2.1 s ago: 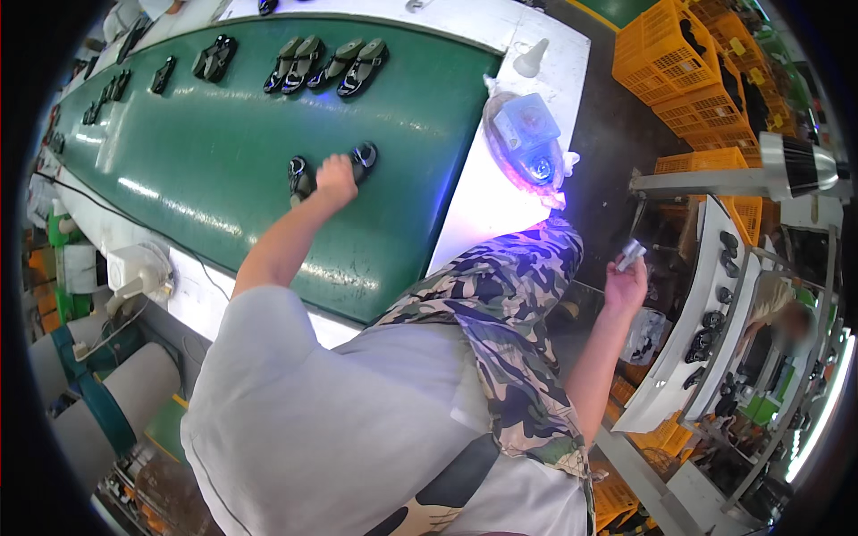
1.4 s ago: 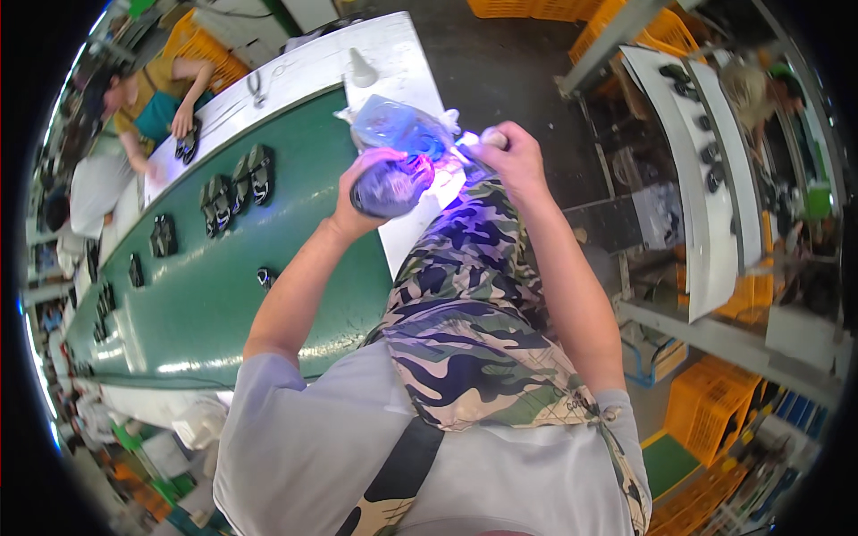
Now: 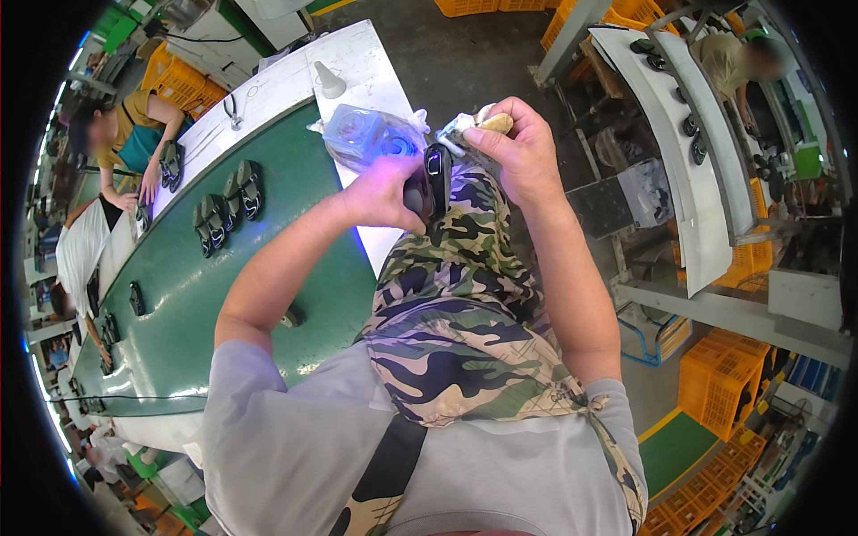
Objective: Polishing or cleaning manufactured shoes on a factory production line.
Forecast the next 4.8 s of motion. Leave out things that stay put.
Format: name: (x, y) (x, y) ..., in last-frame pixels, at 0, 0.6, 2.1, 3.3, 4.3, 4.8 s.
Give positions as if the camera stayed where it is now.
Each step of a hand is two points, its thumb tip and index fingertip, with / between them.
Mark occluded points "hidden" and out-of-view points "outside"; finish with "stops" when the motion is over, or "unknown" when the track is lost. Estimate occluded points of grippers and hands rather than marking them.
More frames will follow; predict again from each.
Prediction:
small cloth-wrapped brush: (475, 129) (466, 154) (576, 163) (542, 202) (522, 171) (456, 133)
glossy black shoe on a last: (432, 184) (422, 196) (567, 54) hidden hidden hidden
glossy black shoe on a last: (290, 316) (290, 316) (290, 316) (290, 316) (299, 254) (386, 180)
left hand: (417, 226)/(428, 176) (422, 206)/(446, 184) (579, 88)/(563, 39) unknown
right hand: (468, 135)/(485, 127) (464, 162)/(481, 156) (576, 161)/(579, 166) (542, 200)/(547, 201) (524, 163)/(529, 165) (448, 138)/(462, 134)

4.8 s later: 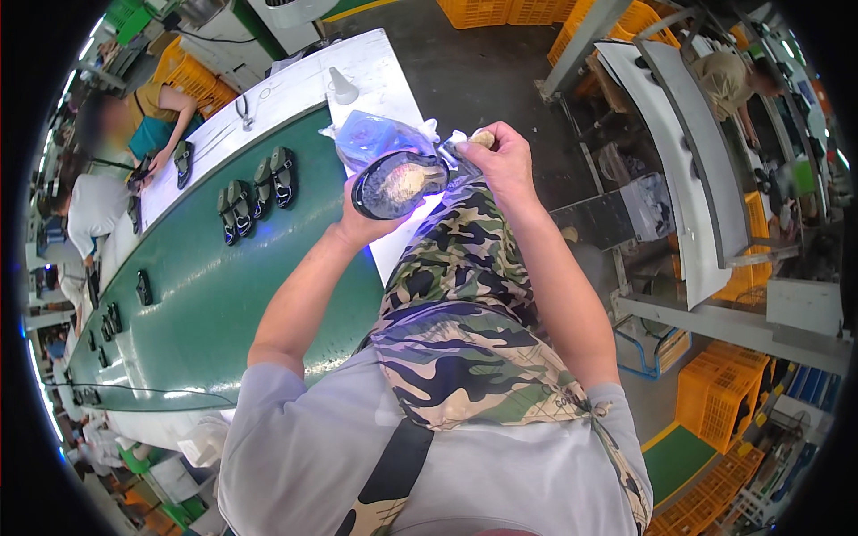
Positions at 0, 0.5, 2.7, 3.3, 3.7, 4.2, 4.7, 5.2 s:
small cloth-wrapped brush: (468, 142) (474, 129) (501, 163) (565, 165) (566, 202) (555, 208) (556, 213) (558, 217)
glossy black shoe on a last: (399, 184) (436, 181) (417, 142) (542, 103) (678, 82) (747, 195) (735, 210) (735, 210)
left hand: (424, 200)/(417, 161) (438, 214)/(439, 171) (438, 172)/(425, 138) (522, 141)/(512, 101) (654, 95)/(650, 61) (730, 200)/(732, 178) (666, 229)/(674, 212) (302, 174)/(297, 160)
right hand: (460, 146)/(474, 143) (469, 132)/(483, 125) (496, 163)/(507, 165) (562, 165)/(569, 168) (564, 200)/(569, 205) (554, 206)/(557, 210) (565, 207)/(567, 207) (565, 214)/(565, 215)

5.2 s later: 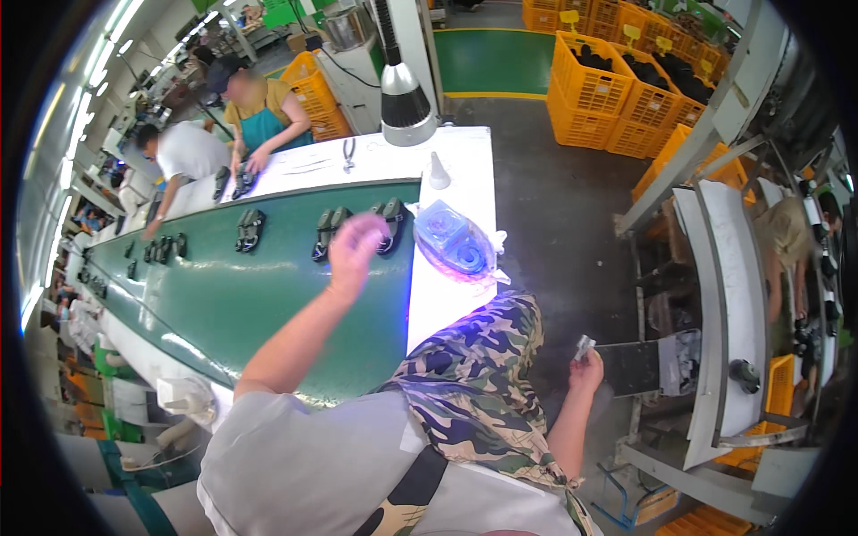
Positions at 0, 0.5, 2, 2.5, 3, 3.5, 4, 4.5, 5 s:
small cloth-wrapped brush: (585, 348) (585, 311) (562, 289) (508, 275) (484, 254) (479, 256) (491, 267) (501, 262) (478, 237)
glossy black shoe on a last: (389, 225) (389, 225) (389, 225) (339, 221) (327, 268) (312, 282) (342, 311) (358, 253) (414, 267)
glossy black shoe on a last: (363, 224) (363, 224) (363, 224) (332, 223) (314, 285) (308, 310) stops
glossy black shoe on a last: (339, 230) hidden (286, 292) (290, 284) stops
glossy black shoe on a last: (323, 234) hidden (284, 320) stops
black and silver gooseneck UV lamp: (406, 107) (437, 121) (549, 90) stops
left hand: (377, 235)/(378, 221) (474, 95)/(465, 20) (282, 325)/(288, 317) (360, 231)/(343, 212) (327, 318)/(348, 305) (335, 325)/(325, 298) (347, 351)/(342, 319) (380, 279)/(379, 263) (427, 260)/(430, 242)
right hand: (592, 347)/(592, 348) (593, 311)/(595, 311) (571, 285)/(571, 285) (516, 271)/(522, 271) (484, 258)/(490, 256) (480, 263)/(480, 259) (493, 266)/(502, 268) (500, 253)/(507, 255) (480, 239)/(487, 237)

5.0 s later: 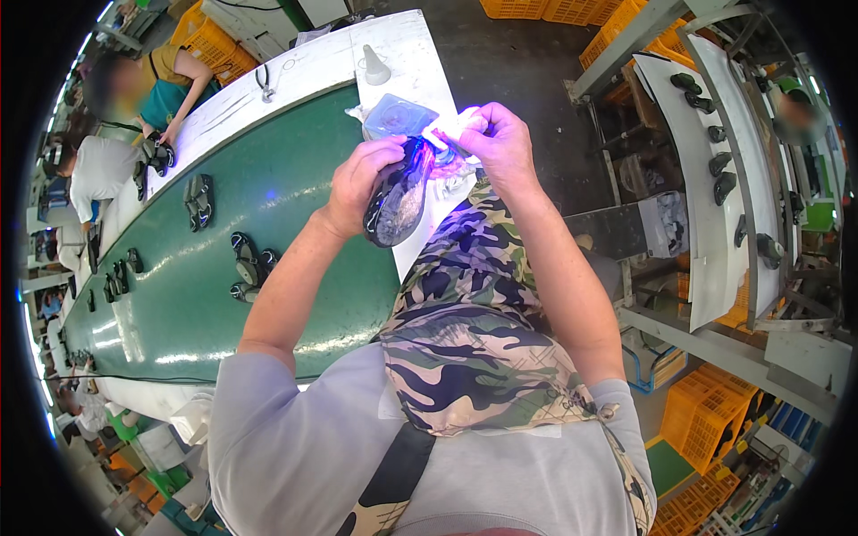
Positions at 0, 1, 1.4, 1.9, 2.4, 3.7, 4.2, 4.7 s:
small cloth-wrapped brush: (454, 130) (473, 116) (468, 142) (507, 181) (574, 175) (593, 221) (578, 180) (510, 158)
glossy black shoe on a last: (399, 192) (424, 181) (422, 180) (440, 155) (523, 124) hidden hidden hidden
glossy black shoe on a last: (269, 263) (269, 263) (269, 263) (269, 263) (269, 263) (269, 263) (301, 271) (334, 240)
left hand: (400, 173)/(401, 151) (416, 222)/(430, 169) (423, 202)/(439, 170) (443, 156)/(453, 140) (513, 139)/(508, 106) (366, 136)/(352, 129) (321, 274)/(305, 273) (340, 242)/(341, 237)
right hand: (458, 131)/(466, 128) (470, 119)/(483, 114) (468, 147)/(480, 141) (505, 191)/(521, 184) (572, 181)/(578, 182) (601, 223)/(599, 218) (588, 180)/(583, 172) (508, 157)/(518, 158)

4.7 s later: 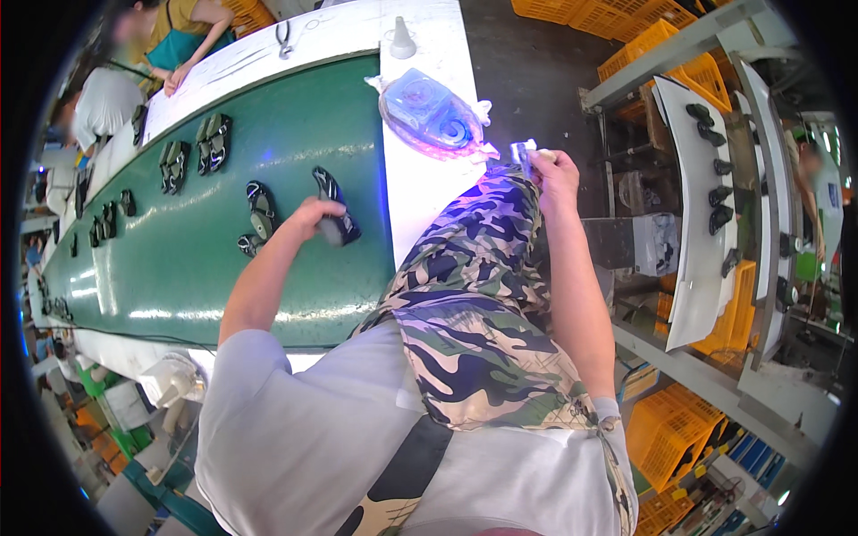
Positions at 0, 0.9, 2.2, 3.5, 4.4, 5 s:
small cloth-wrapped brush: (531, 154) (525, 137) (528, 174) (627, 200) (595, 233) (604, 232)
glossy black shoe on a last: (335, 206) (477, 173) (499, 161) (688, 186) hidden hidden
glossy black shoe on a last: (261, 209) (261, 209) hidden hidden hidden (295, 202)
left hand: (342, 209)/(342, 205) (472, 172)/(488, 131) (481, 170)/(502, 151) (627, 182)/(636, 145) (740, 199)/(746, 170) (308, 205)/(284, 212)
right hand: (529, 153)/(539, 155) (521, 137)/(532, 134) (526, 180)/(542, 177) (624, 201)/(625, 206) (598, 236)/(598, 237) (613, 233)/(608, 227)

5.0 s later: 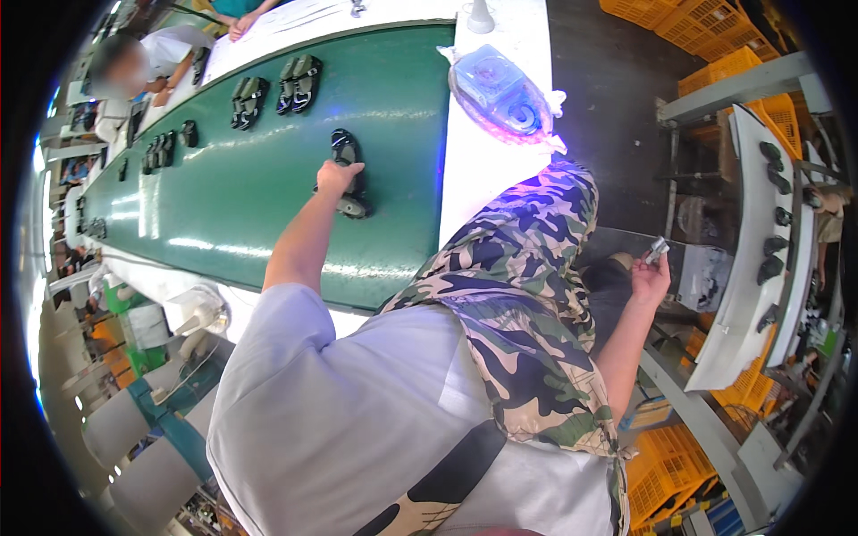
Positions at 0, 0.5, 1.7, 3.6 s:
small cloth-wrapped brush: (656, 251) (603, 149) (639, 152) (616, 205)
glossy black shoe on a last: (347, 161) (413, 105) (558, 158) (568, 168)
left hand: (360, 166)/(335, 170) (414, 115)/(427, 97) (547, 163)/(571, 129) (571, 168)/(582, 158)
right hand: (664, 253)/(661, 246) (607, 144)/(615, 147) (631, 157)/(646, 157) (611, 215)/(628, 217)

